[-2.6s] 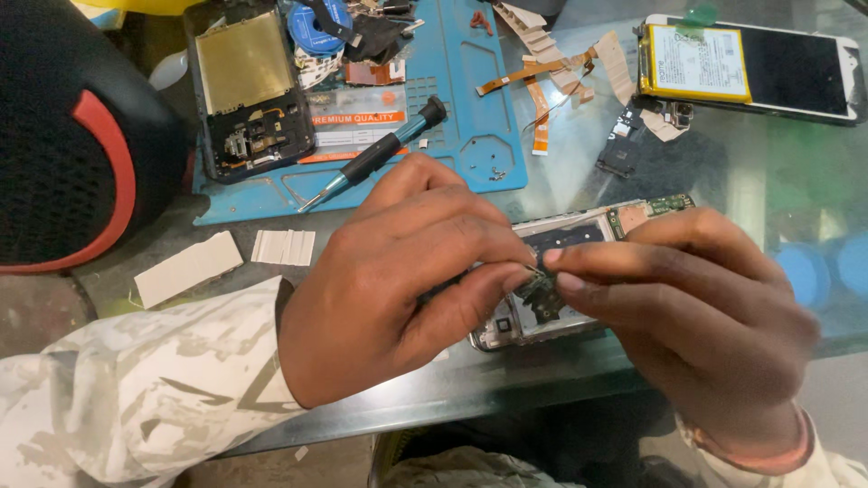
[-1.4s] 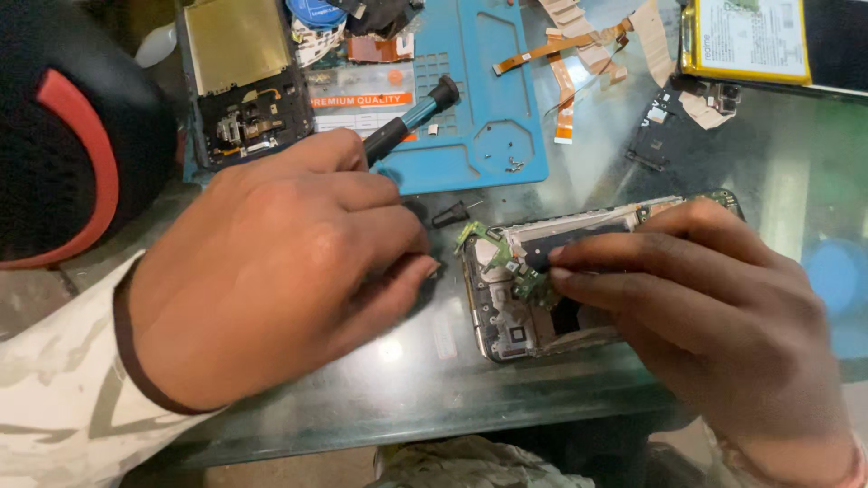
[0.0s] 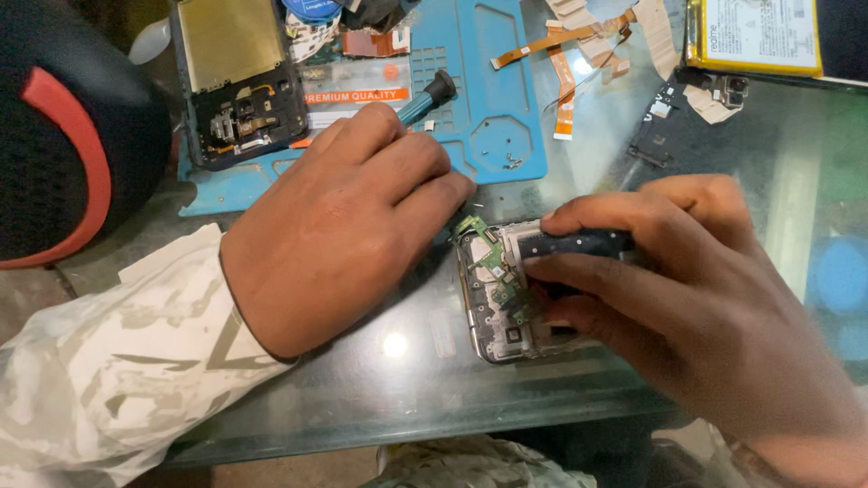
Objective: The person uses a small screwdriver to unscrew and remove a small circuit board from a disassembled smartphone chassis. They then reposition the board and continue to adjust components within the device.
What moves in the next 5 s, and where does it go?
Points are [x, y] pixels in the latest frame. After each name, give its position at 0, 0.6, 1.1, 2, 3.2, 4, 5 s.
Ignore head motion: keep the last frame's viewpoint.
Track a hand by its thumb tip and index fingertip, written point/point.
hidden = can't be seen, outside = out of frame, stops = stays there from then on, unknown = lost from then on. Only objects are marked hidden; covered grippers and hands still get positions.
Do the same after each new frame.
small green circuit board: [499, 274] [522, 273] [528, 287] [517, 302] stops
small tube-like tool with black needle tip: [445, 233] [399, 275] [437, 302] [439, 311] [435, 313] [441, 327] [440, 326]
left hand: [423, 235]/[459, 184] [434, 268]/[477, 249] [480, 308]/[494, 273] [476, 331]/[455, 307] [472, 332]/[448, 310] [475, 350]/[444, 330] [476, 345]/[448, 325]
right hand: [559, 326]/[544, 266] [560, 340]/[562, 291] [548, 339]/[545, 239] [555, 328]/[553, 270] [553, 330]/[549, 279] stops

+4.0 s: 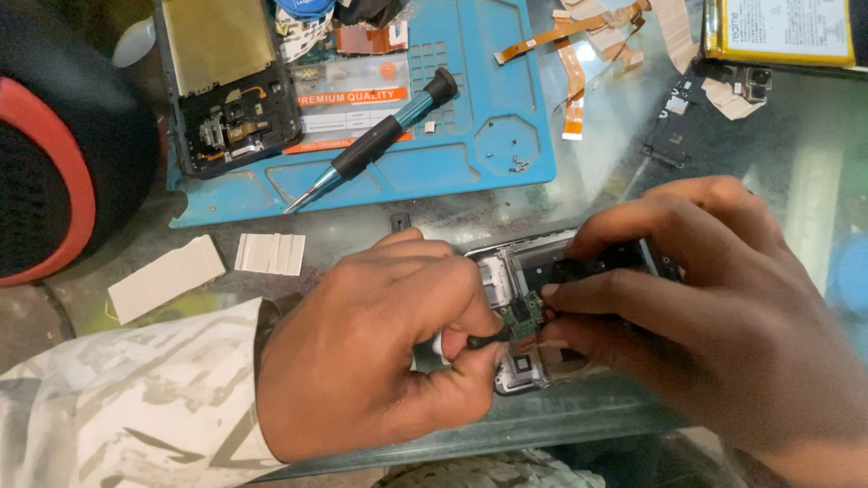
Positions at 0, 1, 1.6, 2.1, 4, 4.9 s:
small tube-like tool with black needle tip: [445, 347] [444, 346] [439, 339] [438, 336] hidden [428, 336]
left hand: [482, 370]/[448, 351] [482, 365]/[452, 345] [487, 351]/[458, 331] [483, 347]/[450, 328] [452, 279]/[440, 268] [472, 350]/[448, 323]
right hand: [563, 345]/[563, 293] [570, 343]/[567, 290] [568, 340]/[567, 290] [565, 339]/[564, 289] [615, 371]/[604, 360] [553, 343]/[560, 294]

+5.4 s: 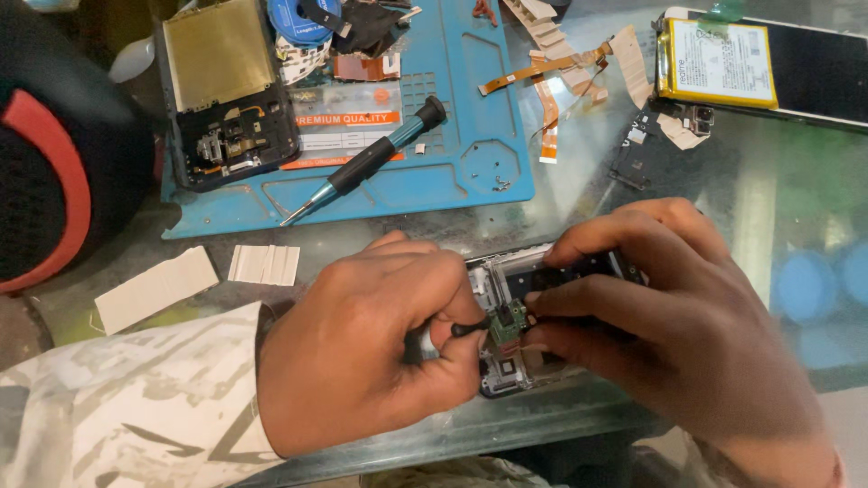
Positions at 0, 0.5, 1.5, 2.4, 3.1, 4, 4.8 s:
left hand: [466, 348]/[443, 332] [465, 358]/[439, 342] [469, 352]/[451, 330] [473, 366]/[446, 344] [473, 357]/[448, 337] [470, 359]/[444, 341] [464, 348]/[442, 330]

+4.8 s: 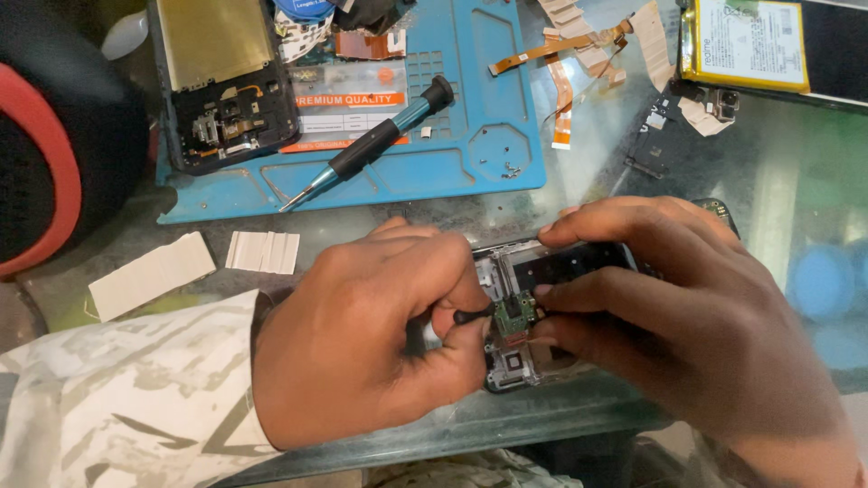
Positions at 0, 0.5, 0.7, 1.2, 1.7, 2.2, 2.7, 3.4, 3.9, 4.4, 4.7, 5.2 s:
small green circuit board: [515, 313] [527, 315] [530, 313] [529, 311] [538, 319] [535, 320] [532, 327] [521, 328] stops
small tube-like tool with black needle tip: [429, 329] [431, 322] [431, 320] [432, 318] [441, 323] [440, 325] [439, 325] [437, 350] stops
open silver smartphone chassis: [601, 298] [601, 298] [601, 298] [601, 298] [601, 298] [601, 298] [601, 298] [585, 294] stops
left hand: [470, 339]/[448, 321] [472, 328]/[453, 308] [473, 329]/[455, 309] [476, 330]/[460, 309] [482, 341]/[479, 317] [478, 338]/[482, 314] [475, 336]/[479, 314] [486, 371]/[466, 347] [480, 372]/[460, 347] [479, 374]/[462, 346] [478, 372]/[461, 344] [478, 365]/[462, 346]
right hand: [557, 344]/[564, 297] [554, 341]/[573, 290] [554, 337]/[574, 286] [556, 337]/[570, 283] [562, 337]/[579, 293] [575, 351]/[571, 303] [582, 350]/[580, 280] [577, 338]/[558, 270] [570, 324]/[561, 282] [564, 328]/[558, 286] [570, 343]/[549, 291] [566, 345]/[548, 304]

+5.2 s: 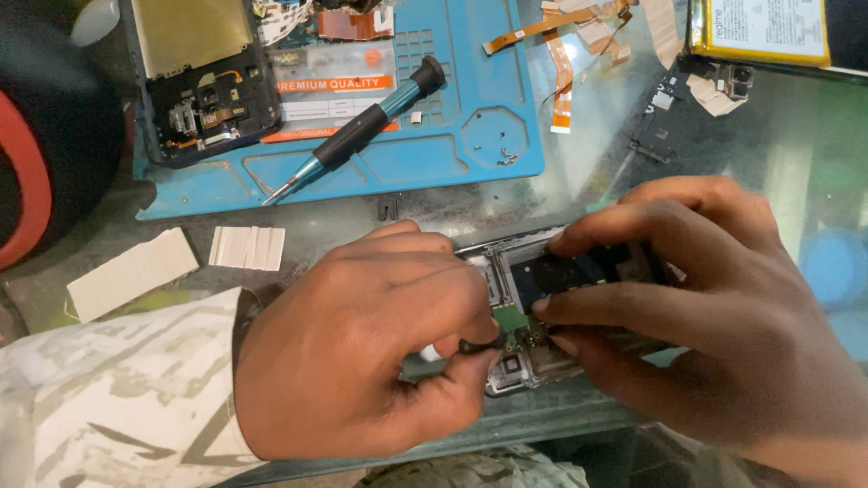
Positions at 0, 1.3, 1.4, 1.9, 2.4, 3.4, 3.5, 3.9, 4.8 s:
small tube-like tool with black needle tip: [434, 354] [434, 358] [437, 362] [445, 378] [444, 383] [445, 375] [445, 374] [446, 370] [431, 321]
left hand: [478, 368]/[461, 349] [476, 382]/[465, 357] [493, 383]/[483, 353] [482, 380]/[467, 361] [484, 385]/[473, 362] [485, 378]/[474, 356] [485, 378]/[471, 357] [489, 377]/[468, 355] [485, 334]/[475, 303]

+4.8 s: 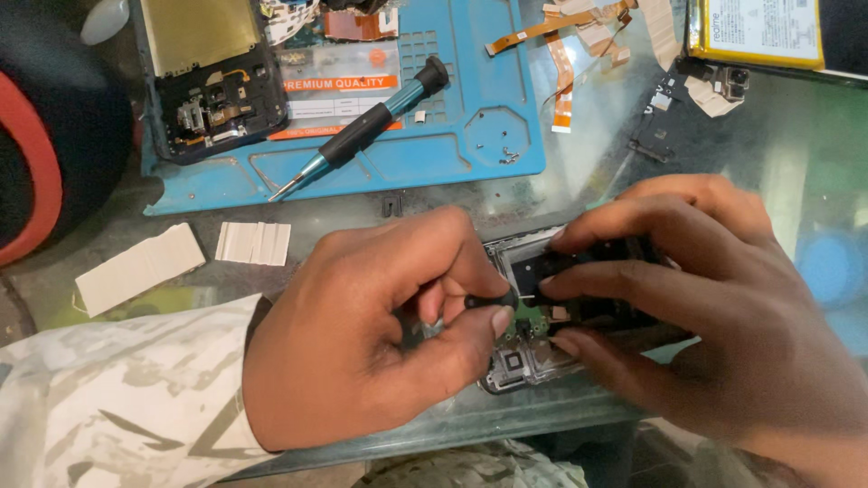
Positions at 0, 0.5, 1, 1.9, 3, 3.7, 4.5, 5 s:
small green circuit board: [530, 320] [528, 320] [530, 319] [520, 314] [527, 278] [527, 277] [537, 270] [536, 280]
small tube-like tool with black needle tip: [434, 319] [428, 301] [438, 318] [445, 392] [437, 331] [433, 320] [434, 320] [443, 334]
left hand: [488, 331]/[478, 300] [493, 314]/[483, 280] [494, 332]/[489, 295] [490, 399]/[494, 365] [489, 337]/[478, 311] [488, 327]/[482, 293] [490, 319]/[488, 290] [495, 339]/[497, 308]
right hand: [566, 341]/[557, 287] [590, 355]/[567, 272] [586, 362]/[575, 290] [599, 318]/[574, 282] [568, 339]/[566, 268] [575, 328]/[568, 271] [586, 303]/[579, 264] [583, 303]/[580, 269]

